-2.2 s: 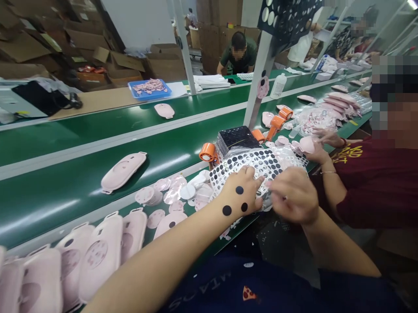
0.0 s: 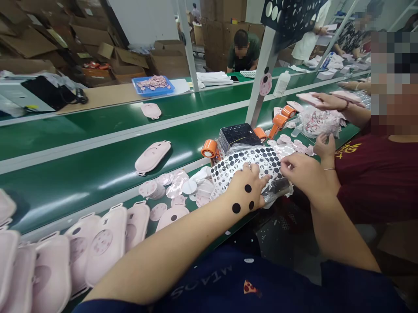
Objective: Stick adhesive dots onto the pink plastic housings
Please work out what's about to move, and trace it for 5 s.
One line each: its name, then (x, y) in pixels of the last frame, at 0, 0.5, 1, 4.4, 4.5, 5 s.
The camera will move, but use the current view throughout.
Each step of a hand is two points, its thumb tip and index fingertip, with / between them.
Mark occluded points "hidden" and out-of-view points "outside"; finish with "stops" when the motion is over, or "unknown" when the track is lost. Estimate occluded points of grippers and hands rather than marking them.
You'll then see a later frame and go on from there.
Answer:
pink plastic housing: (152, 156) (152, 156) (152, 156) (152, 156) (152, 156) (201, 137)
right hand: (286, 164)/(281, 168) (251, 185)/(235, 179) (263, 187)/(261, 172) unknown

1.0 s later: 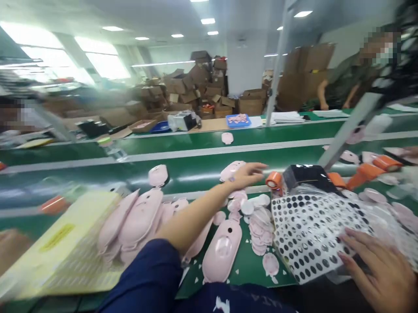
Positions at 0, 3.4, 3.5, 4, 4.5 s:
pink plastic housing: (231, 170) (231, 170) (231, 170) (269, 168) (240, 150)

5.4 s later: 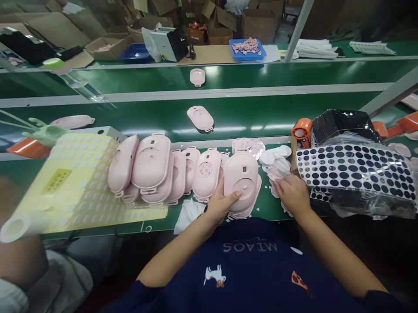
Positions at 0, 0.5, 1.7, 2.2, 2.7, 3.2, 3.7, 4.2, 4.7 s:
pink plastic housing: (241, 181) (241, 179) (249, 186) (251, 190) (250, 187) (253, 189) (254, 191) (251, 193) (271, 185)
pink patterned disc: (276, 188) (276, 189) (251, 190) (252, 195) (253, 193) (255, 196) (258, 201) (253, 198) hidden
left hand: (241, 190)/(235, 175) (242, 184)/(237, 171) (248, 188)/(252, 174) (258, 198)/(250, 180) (257, 194)/(246, 178) (260, 198)/(249, 179) (260, 202)/(250, 181) (259, 204)/(248, 180) (263, 200)/(264, 191)
right hand: (275, 181)/(276, 185) (277, 183)/(272, 182) (270, 199)/(258, 200) (278, 207)/(257, 206) (264, 197)/(262, 196) (269, 202)/(266, 206) (277, 199)/(271, 199) (266, 222)/(261, 212) (252, 234)/(249, 236)

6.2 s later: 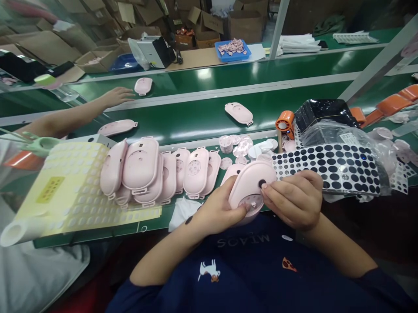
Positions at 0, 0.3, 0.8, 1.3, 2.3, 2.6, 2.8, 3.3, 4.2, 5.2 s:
pink plastic housing: (251, 190) (251, 191) (246, 191) (242, 176) (239, 180) stops
pink plastic housing: (238, 113) (238, 113) (238, 113) (238, 113) (238, 113) (320, 78) (322, 57) (229, 205) (218, 182) (231, 197)
pink patterned disc: (251, 203) (251, 205) (246, 199) (243, 190) (236, 183) (236, 183) (236, 183) (236, 183) hidden hidden
pink patterned disc: hidden hidden hidden hidden hidden hidden hidden hidden (264, 179) (233, 199)
black adhesive dot: (262, 183) (262, 184) (254, 178) (250, 174) (239, 171) stops
left hand: (248, 206)/(248, 179) (249, 206)/(249, 180) (245, 198)/(239, 174) (241, 189)/(236, 166) (246, 102)/(239, 100) (269, 105)/(262, 102) (245, 93)/(239, 73) (219, 193)/(214, 166) (216, 181)/(214, 165) (232, 201)/(231, 172)
right hand: (265, 189)/(263, 195) (266, 190)/(262, 192) (270, 189)/(263, 193) (253, 177)/(251, 153) unknown

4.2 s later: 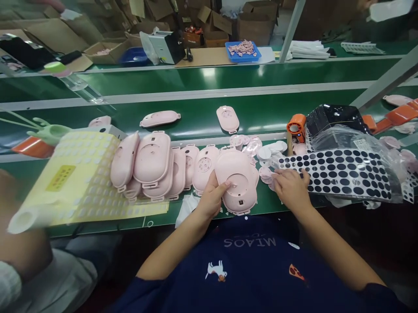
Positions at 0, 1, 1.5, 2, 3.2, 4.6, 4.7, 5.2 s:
pink plastic housing: (236, 180) (248, 196) (250, 195) (251, 195) (255, 196) (264, 186) (265, 185) (249, 192)
pink patterned disc: (274, 181) (248, 198) (250, 196) (249, 201) (256, 205) hidden hidden (251, 197)
black adhesive dot: hidden hidden hidden hidden hidden (259, 185) (267, 182) hidden
left hand: (231, 179)/(226, 163) (248, 201)/(245, 172) (251, 198)/(246, 171) (249, 206)/(247, 172) (251, 206)/(245, 170) unknown
right hand: (277, 178)/(271, 177) (264, 207)/(243, 202) (255, 200)/(249, 202) (250, 204)/(248, 201) (262, 196)/(262, 199) (266, 182)/(261, 191) (273, 180)/(268, 188) (265, 192)/(262, 194)

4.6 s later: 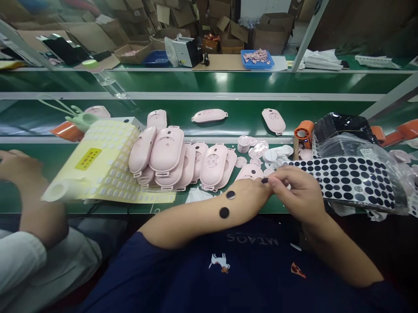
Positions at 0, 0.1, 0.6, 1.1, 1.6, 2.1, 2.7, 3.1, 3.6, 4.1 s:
pink plastic housing: (269, 183) (269, 182) (254, 186) (232, 177) (277, 168) (275, 172) (262, 188) (259, 180) (261, 180) (261, 176)
pink patterned disc: hidden hidden (255, 192) (233, 180) hidden hidden (264, 194) (261, 179) (264, 180) (261, 175)
black adhesive dot: hidden (219, 189) hidden hidden (229, 186) (276, 170) (272, 188) (264, 210) (264, 207) (256, 200)
right hand: (272, 178)/(266, 185) (278, 176)/(273, 183) (270, 187)/(267, 189) (279, 187)/(280, 193) (281, 214)/(278, 214) (283, 173)/(281, 180) (277, 193)/(276, 201) (270, 216)/(268, 223) (271, 214)/(269, 223) (273, 213)/(268, 208)

